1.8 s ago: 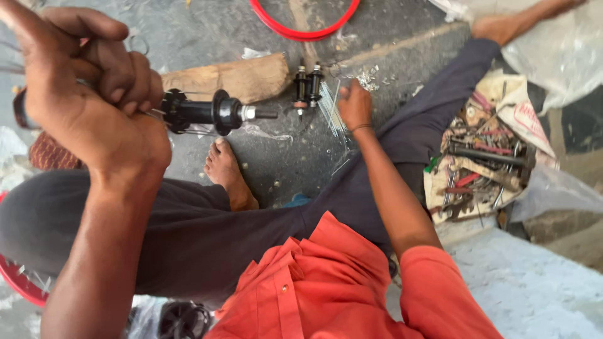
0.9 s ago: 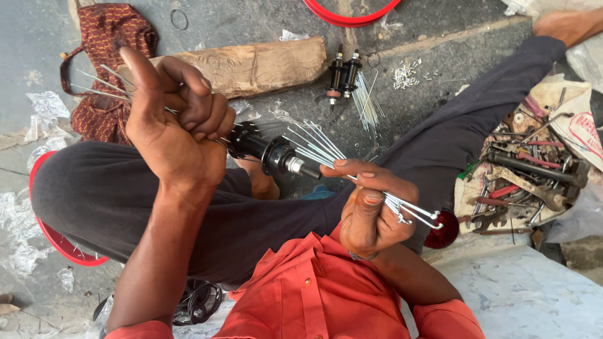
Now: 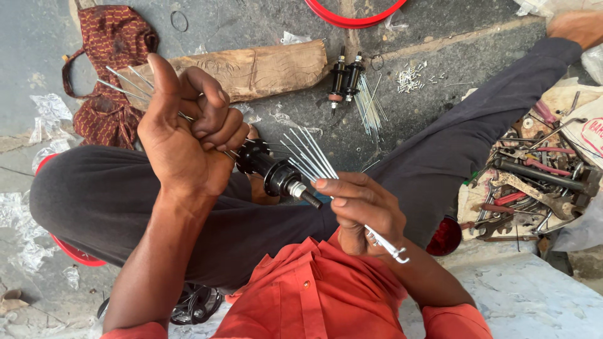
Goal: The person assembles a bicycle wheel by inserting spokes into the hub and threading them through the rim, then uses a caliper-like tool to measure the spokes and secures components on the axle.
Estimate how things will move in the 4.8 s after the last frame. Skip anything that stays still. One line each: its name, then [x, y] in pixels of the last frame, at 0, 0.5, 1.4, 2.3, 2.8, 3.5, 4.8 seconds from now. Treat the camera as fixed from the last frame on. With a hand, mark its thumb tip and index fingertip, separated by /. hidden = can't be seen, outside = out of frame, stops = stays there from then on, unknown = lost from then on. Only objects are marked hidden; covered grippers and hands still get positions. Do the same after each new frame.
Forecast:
black bicycle hub with spokes: [267, 169] [260, 164] [260, 165] [257, 155] [248, 142] [248, 138] [256, 133]
bunch of silver spokes: [341, 196] [318, 166] [371, 208] [314, 162] [371, 152] [370, 144] [330, 133]
left hand: [138, 62]/[211, 112] [143, 59]/[213, 110] [131, 52]/[197, 108] [128, 45]/[194, 88] [108, 40]/[179, 81] [102, 41]/[177, 79] [109, 42]/[180, 74]
right hand: [340, 199]/[343, 201] [319, 194]/[306, 175] [382, 226]/[374, 207] [335, 168]/[313, 144] [357, 153]/[364, 138] [340, 141]/[348, 133] [320, 133]/[309, 123]

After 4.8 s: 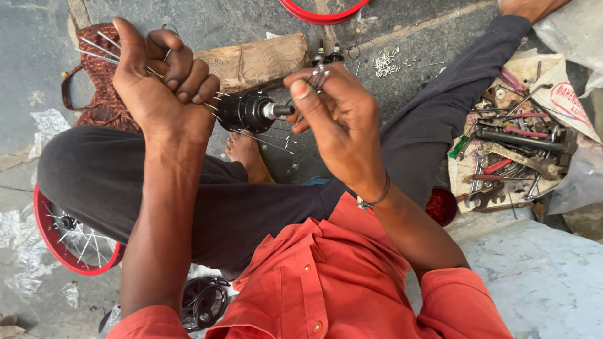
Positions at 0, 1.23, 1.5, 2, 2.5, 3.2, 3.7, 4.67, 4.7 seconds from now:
black bicycle hub with spokes: [244, 111] [252, 100] [256, 96] [258, 94] [259, 92] [259, 94] [261, 90] [263, 95] [263, 96]
bunch of silver spokes: [309, 90] [335, 115] [340, 114] [338, 100] [350, 104] [317, 100] [362, 111] [328, 140] [331, 137]
left hand: [105, 27]/[170, 54] [91, 33]/[171, 51] [97, 31]/[176, 49] [102, 42]/[184, 56] [100, 39]/[182, 50] [105, 38]/[185, 50] [111, 37]/[187, 52] stops
right hand: [299, 89]/[289, 85] [339, 105]/[356, 99] [345, 103]/[364, 98] [337, 89]/[355, 89] [359, 93]/[373, 92] [310, 99]/[308, 94] [365, 101]/[369, 96] [318, 128]/[325, 135] [323, 124]/[328, 130]

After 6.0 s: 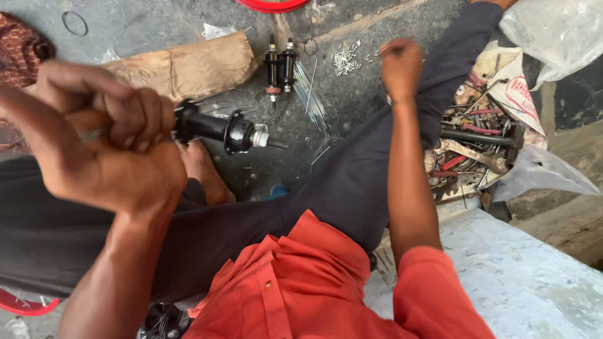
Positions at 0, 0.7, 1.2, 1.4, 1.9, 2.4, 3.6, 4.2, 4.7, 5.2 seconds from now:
black bicycle hub with spokes: [209, 127] [207, 111] [217, 146] [217, 153] [225, 151] [223, 142] [232, 165] [223, 169] [222, 183] [216, 245]
single silver spoke: hidden hidden [321, 165] [315, 170] [238, 141] [226, 116] hidden hidden hidden hidden
single silver spoke: hidden hidden hidden hidden hidden hidden [323, 201] [265, 205] [215, 169] hidden
left hand: outside/[119, 116] outside/[128, 104] outside/[122, 103] outside/[124, 108] [1, 66]/[135, 104] [23, 70]/[133, 110] [34, 66]/[152, 98] [31, 81]/[148, 103] [36, 104]/[153, 117] [112, 206]/[198, 191]
right hand: [384, 46]/[384, 48] [341, 49]/[343, 46] [352, 171]/[378, 163] [345, 178]/[366, 174] [292, 207]/[295, 157] [317, 70]/[318, 56] [334, 203]/[341, 196] [274, 224]/[290, 183] [334, 199]/[335, 120] [200, 167]/[173, 140]

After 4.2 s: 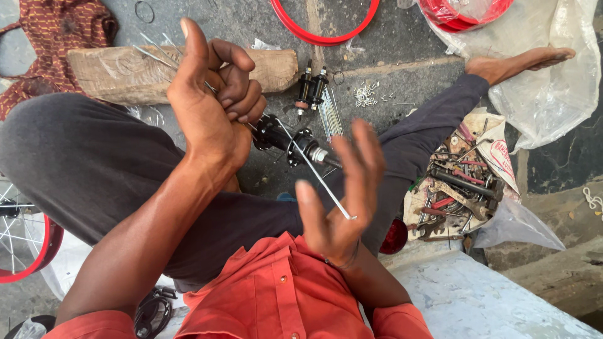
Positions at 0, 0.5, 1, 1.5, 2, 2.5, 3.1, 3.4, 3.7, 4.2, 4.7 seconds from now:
black bicycle hub with spokes: [281, 138] [277, 149] [277, 186] [237, 155] [244, 141] [249, 172] [237, 176] [237, 147] [246, 171] [227, 99] [252, 99]
single silver spoke: [315, 169] [275, 136] hidden hidden hidden hidden hidden hidden hidden hidden hidden
left hand: [175, 28]/[241, 71] [177, 44]/[241, 82] [233, 120]/[271, 142] [129, 87]/[181, 102] [175, 77]/[217, 111] [196, 120]/[214, 139] [190, 112]/[222, 138] [210, 70]/[230, 87] [265, 85]/[269, 100] outside/[171, 24] [171, 1]/[192, 3]
right hand: [317, 188]/[342, 154] [380, 167]/[384, 115] [267, 129]/[250, 104] [227, 133]/[216, 112] [236, 88]/[229, 84] [239, 63]/[230, 68] [244, 71]/[223, 68] [280, 74]/[272, 71] [328, 50]/[316, 48] [235, 113]/[244, 112] [254, 126]/[259, 126]

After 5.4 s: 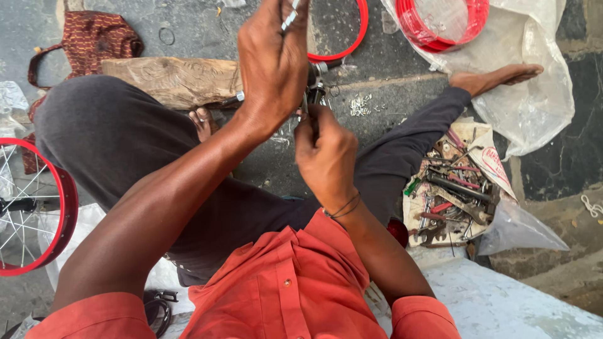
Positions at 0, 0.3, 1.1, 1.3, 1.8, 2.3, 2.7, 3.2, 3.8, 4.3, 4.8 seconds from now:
black bicycle hub with spokes: [311, 83] [315, 83] [286, 89] [311, 90] [309, 93] [319, 124] [315, 126] [320, 121] [325, 133] [313, 142] [302, 132]
left hand: outside/[303, 4] [307, 6]/[305, 19] [326, 22]/[318, 42] [310, 17]/[312, 31] [310, 10]/[306, 31] [344, 48]/[326, 84] [357, 54]/[343, 74] [315, 42]/[302, 81] [340, 88]/[299, 114] [358, 109]/[336, 103] [347, 75]/[332, 84]
right hand: [304, 115]/[306, 112] [312, 122]/[314, 108] [312, 126]/[321, 121] [300, 120]/[306, 121] [343, 107]/[323, 105] [344, 101]/[352, 131] [315, 150]/[323, 156] [345, 133]/[340, 124] [323, 154]/[321, 146] [388, 123]/[390, 111] [386, 66]/[397, 59]

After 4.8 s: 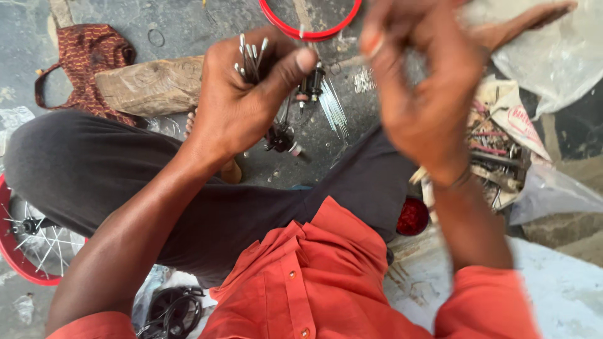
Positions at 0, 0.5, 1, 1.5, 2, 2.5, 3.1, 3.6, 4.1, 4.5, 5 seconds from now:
black bicycle hub with spokes: [275, 135] [272, 121] [278, 124] [286, 120] [232, 119] [225, 116] stops
left hand: [314, 61]/[302, 74] [248, 12]/[263, 46] [256, 16]/[264, 52] [294, 58]/[284, 71] [189, 16]/[223, 54] [175, 1]/[222, 34] [167, 3]/[218, 50] [168, 7]/[219, 53] [170, 8]/[222, 54] [170, 8]/[226, 47] [170, 8]/[220, 57]
right hand: [357, 44]/[372, 31] [286, 140]/[299, 107] [266, 135]/[290, 100] [277, 129]/[291, 104] [401, 100]/[419, 93] [402, 128]/[428, 116] [403, 126]/[430, 115] stops

